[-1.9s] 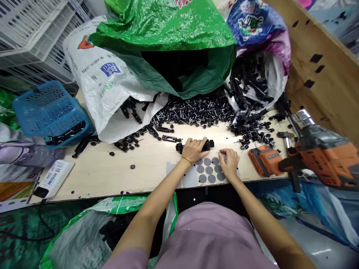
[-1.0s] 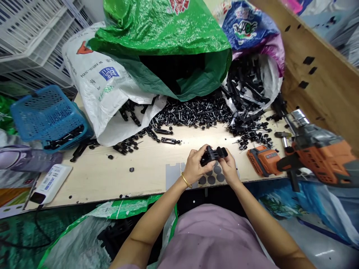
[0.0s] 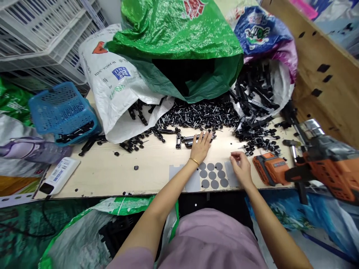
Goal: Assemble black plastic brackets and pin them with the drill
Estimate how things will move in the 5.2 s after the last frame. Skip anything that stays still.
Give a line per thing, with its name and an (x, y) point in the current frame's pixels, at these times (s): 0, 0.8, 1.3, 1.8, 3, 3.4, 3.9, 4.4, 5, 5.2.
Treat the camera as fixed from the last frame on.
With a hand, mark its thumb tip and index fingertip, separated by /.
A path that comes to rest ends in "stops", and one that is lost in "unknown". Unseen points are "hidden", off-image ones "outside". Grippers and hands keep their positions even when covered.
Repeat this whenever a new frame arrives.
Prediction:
black plastic bracket body: hidden hidden (187, 100) (214, 98) (227, 170) (217, 166) stops
short black ball-end link: (178, 140) (172, 137) (174, 139) (175, 139) (167, 163) (204, 161) (204, 160) (205, 162) stops
left hand: (211, 146)/(212, 134) (179, 146)/(180, 139) (176, 146)/(178, 138) (176, 146)/(178, 138) (168, 166)/(163, 160) (205, 165)/(205, 159) (207, 164)/(206, 156) (208, 165)/(207, 158) (210, 164)/(209, 159) (211, 164)/(210, 159)
right hand: (233, 156)/(232, 153) (184, 102)/(182, 91) (192, 103)/(194, 100) (217, 104)/(218, 96) (235, 163)/(232, 165) (213, 160)/(209, 148) (216, 171)/(213, 156) stops

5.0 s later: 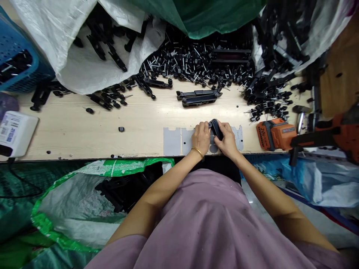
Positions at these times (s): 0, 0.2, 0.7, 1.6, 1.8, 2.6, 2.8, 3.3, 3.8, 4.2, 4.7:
black plastic bracket body: (217, 130) (217, 129) (216, 129) (215, 128) (215, 128) (206, 120) (201, 121) (211, 137) (214, 140) (218, 151) (211, 133)
short black ball-end link: (210, 125) (211, 124) hidden hidden hidden (203, 142) (202, 143) (207, 154) (213, 166) (219, 179) (208, 163)
long black forked arm: hidden hidden hidden hidden hidden (299, 60) (252, 89) (238, 106) (244, 109) (240, 119) (238, 126)
left hand: (211, 128)/(209, 122) (211, 128)/(210, 122) (211, 127)/(213, 121) (211, 124)/(212, 116) (211, 124)/(212, 116) (210, 123)/(205, 120) (206, 123)/(203, 122) (216, 142)/(213, 130) (216, 146)/(215, 132) (213, 158)/(217, 144) (205, 138)/(211, 129)
right hand: (216, 136)/(215, 119) (216, 136)/(215, 119) (216, 137)/(215, 118) (216, 136)/(217, 114) (214, 135)/(215, 115) (282, 71)/(292, 61) (247, 98)/(247, 90) (229, 111)/(220, 118) (235, 114)/(227, 121) (229, 126)/(225, 137) (225, 135)/(222, 141)

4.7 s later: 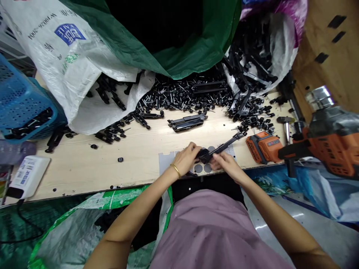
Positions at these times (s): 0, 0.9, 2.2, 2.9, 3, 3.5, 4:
black plastic bracket body: (202, 155) (197, 150) (190, 150) (194, 148) (194, 148) (193, 145) (194, 144)
short black ball-end link: (200, 186) (186, 164) (183, 160) (184, 158) (183, 157) (183, 153) hidden
long black forked arm: (225, 145) (221, 151) (226, 152) (227, 152) stops
left hand: (197, 160)/(202, 151) (193, 152)/(198, 145) (171, 150)/(173, 148) (178, 148)/(179, 143) (179, 148)/(179, 142) (182, 154)/(176, 137) (207, 164)/(204, 144)
right hand: (214, 156)/(213, 161) (210, 111)/(207, 108) (204, 151)/(209, 152) (210, 157)/(206, 146) (210, 156)/(206, 146) (208, 155)/(205, 144) (207, 154)/(206, 142)

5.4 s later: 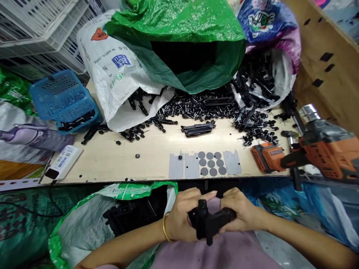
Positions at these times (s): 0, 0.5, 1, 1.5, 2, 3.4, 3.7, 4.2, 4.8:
black plastic bracket body: (206, 220) (209, 186) (220, 175) (197, 141) (198, 134) stops
black plastic bracket body: (219, 102) (219, 102) (219, 102) (219, 102) (219, 102) (216, 154) (216, 155) (216, 155) (213, 153)
short black ball-end link: (169, 122) (169, 122) (169, 122) (169, 122) (169, 122) (169, 122) (169, 121) (193, 162) (203, 149)
black-headed metal pin: (180, 156) (180, 156) (180, 156) (180, 156) (180, 156) (169, 133) (176, 131) stops
left hand: (219, 240)/(218, 193) (213, 209)/(213, 175) (229, 184)/(223, 158) (213, 147)/(211, 132) (210, 137)/(212, 124) (173, 138)/(174, 135) (169, 124)/(170, 119) (188, 160)/(195, 160) (206, 152)/(204, 144)

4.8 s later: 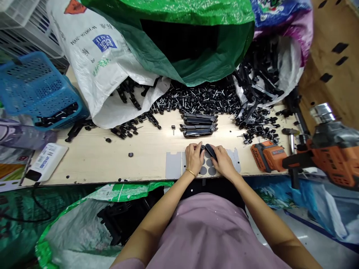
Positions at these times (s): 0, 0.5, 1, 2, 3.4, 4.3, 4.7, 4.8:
left hand: (204, 151)/(202, 143) (207, 154)/(206, 145) (207, 153)/(206, 145) (205, 151)/(203, 143) (206, 149)/(209, 138) stops

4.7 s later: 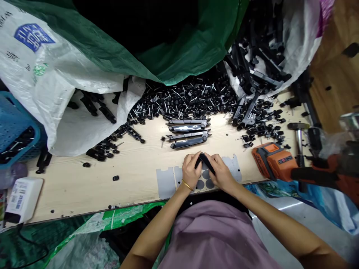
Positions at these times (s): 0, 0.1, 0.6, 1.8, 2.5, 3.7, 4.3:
black plastic bracket body: (208, 164) (208, 164) (208, 166) (211, 190) (216, 216) (190, 176) (191, 172)
short black ball-end link: (198, 161) (198, 161) (197, 162) hidden (221, 266) (179, 192) hidden
long black forked arm: hidden hidden hidden (236, 157) (230, 168) (228, 162) (230, 165)
left hand: (200, 160)/(201, 151) (200, 160)/(202, 151) (199, 160)/(202, 152) (215, 192)/(214, 180) (214, 213)/(213, 194) (164, 167)/(167, 156) (198, 174)/(204, 164)
right hand: (212, 171)/(204, 153) (212, 172)/(204, 153) (210, 172)/(203, 154) (233, 166)/(226, 176) (222, 181)/(222, 192) (211, 178)/(209, 164) (207, 178)/(208, 164)

